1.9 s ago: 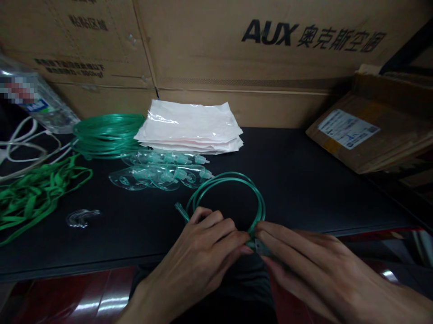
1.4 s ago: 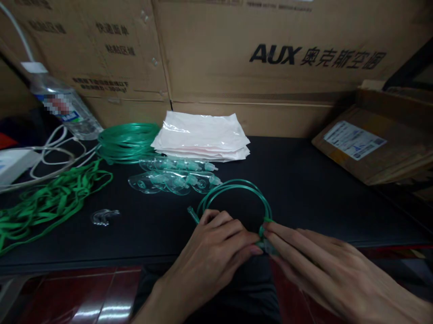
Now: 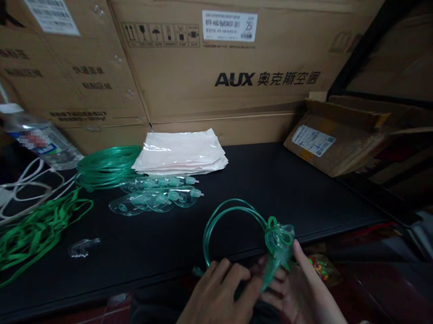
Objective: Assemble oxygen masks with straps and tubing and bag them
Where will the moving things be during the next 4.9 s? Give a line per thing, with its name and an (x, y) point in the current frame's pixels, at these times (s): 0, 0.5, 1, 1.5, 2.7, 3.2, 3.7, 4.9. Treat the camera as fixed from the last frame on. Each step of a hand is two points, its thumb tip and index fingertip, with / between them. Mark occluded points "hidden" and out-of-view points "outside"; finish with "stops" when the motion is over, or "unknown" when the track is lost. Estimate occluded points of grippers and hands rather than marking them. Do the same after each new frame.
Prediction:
green oxygen mask with strap and coiled tubing: (260, 243) (257, 226) (264, 196) (266, 189) (334, 228) (317, 270) outside (299, 253)
white and clear packaging bag: (180, 150) (180, 150) (180, 150) (182, 150) (227, 178) (266, 222) (256, 213) (256, 185)
left hand: (243, 285)/(260, 276) (250, 272)/(257, 263) (144, 149)/(142, 150) (145, 140)/(139, 143) (207, 177)/(193, 177) (231, 241)/(240, 237) (249, 248)/(253, 244) (288, 250)/(297, 256)
right hand: (286, 238)/(263, 257) (278, 208)/(277, 228) (279, 179)/(273, 189) (284, 174)/(272, 189) (382, 218)/(336, 213) unknown

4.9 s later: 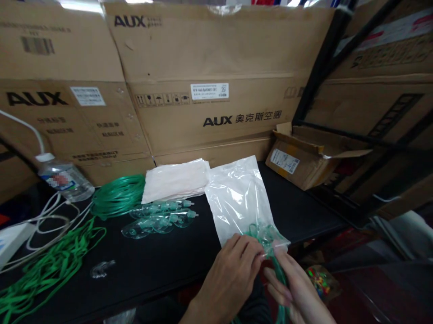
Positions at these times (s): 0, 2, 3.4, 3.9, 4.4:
green oxygen mask with strap and coiled tubing: (267, 257) (245, 230) (247, 243) (254, 245) (254, 233)
white and clear packaging bag: (240, 205) (236, 202) (245, 224) (251, 226) (250, 228)
left hand: (260, 255)/(265, 259) (236, 242)/(241, 242) (243, 239)/(247, 237) (231, 249)/(237, 241) (229, 263)/(234, 263)
right hand: (270, 247)/(265, 256) (252, 220)/(247, 213) (271, 254)/(259, 253) unknown

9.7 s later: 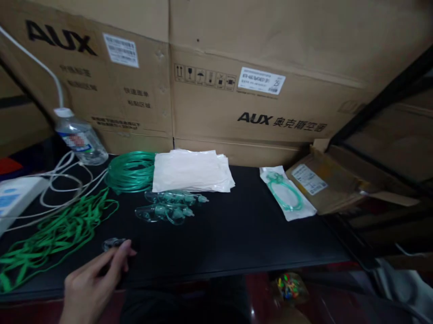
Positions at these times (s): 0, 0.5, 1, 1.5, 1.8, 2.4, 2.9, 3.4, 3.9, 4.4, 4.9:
clear green oxygen mask: hidden hidden (168, 296) (203, 247) (204, 249) (204, 250) (204, 251) (208, 246) (193, 244) (193, 242) (207, 229)
small metal nose clip: hidden hidden hidden hidden hidden (124, 251) (177, 251) (183, 246) (169, 245) (177, 243) (189, 236)
left hand: (136, 249)/(135, 257) (135, 255)/(135, 257) (109, 266)/(113, 246) (121, 260)/(132, 240) (125, 256)/(133, 240) (130, 244)/(136, 245) (180, 246)/(181, 245) (178, 255)/(185, 243) (174, 248)/(173, 245) (180, 245)/(181, 241) (189, 240)/(192, 234)

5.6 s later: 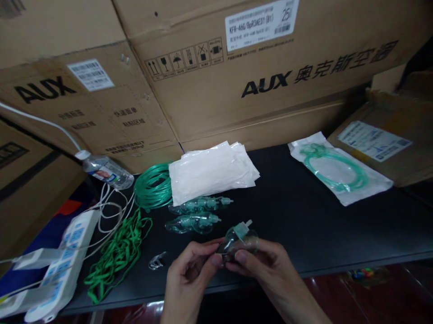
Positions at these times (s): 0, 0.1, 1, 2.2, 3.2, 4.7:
clear green oxygen mask: (237, 243) (239, 244) (246, 248) (253, 272) (248, 272) (249, 278)
small metal nose clip: (222, 258) (221, 256) (226, 255) (228, 260) (238, 255) (249, 273)
left hand: (224, 252)/(219, 255) (220, 249)/(218, 252) (222, 257)/(223, 257) (227, 264)/(232, 266) (232, 257)/(232, 247) (243, 274)/(246, 263)
right hand: (234, 255)/(229, 252) (234, 256)/(227, 255) (239, 263)/(235, 246) outside/(238, 281) (256, 267)/(243, 263) (253, 283)/(248, 278)

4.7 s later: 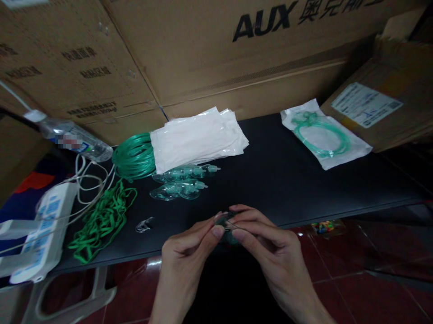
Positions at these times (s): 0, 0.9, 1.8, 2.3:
clear green oxygen mask: (228, 229) (229, 237) (234, 244) (221, 248)
small metal nose clip: (228, 225) (225, 239) (227, 240) (225, 248)
left hand: (223, 227)/(226, 218) (221, 236)/(220, 228) (220, 236)/(219, 226) (231, 257)/(229, 232)
right hand: (231, 232)/(226, 228) (231, 239)/(227, 237) (235, 240)/(230, 240) (233, 249)/(229, 251)

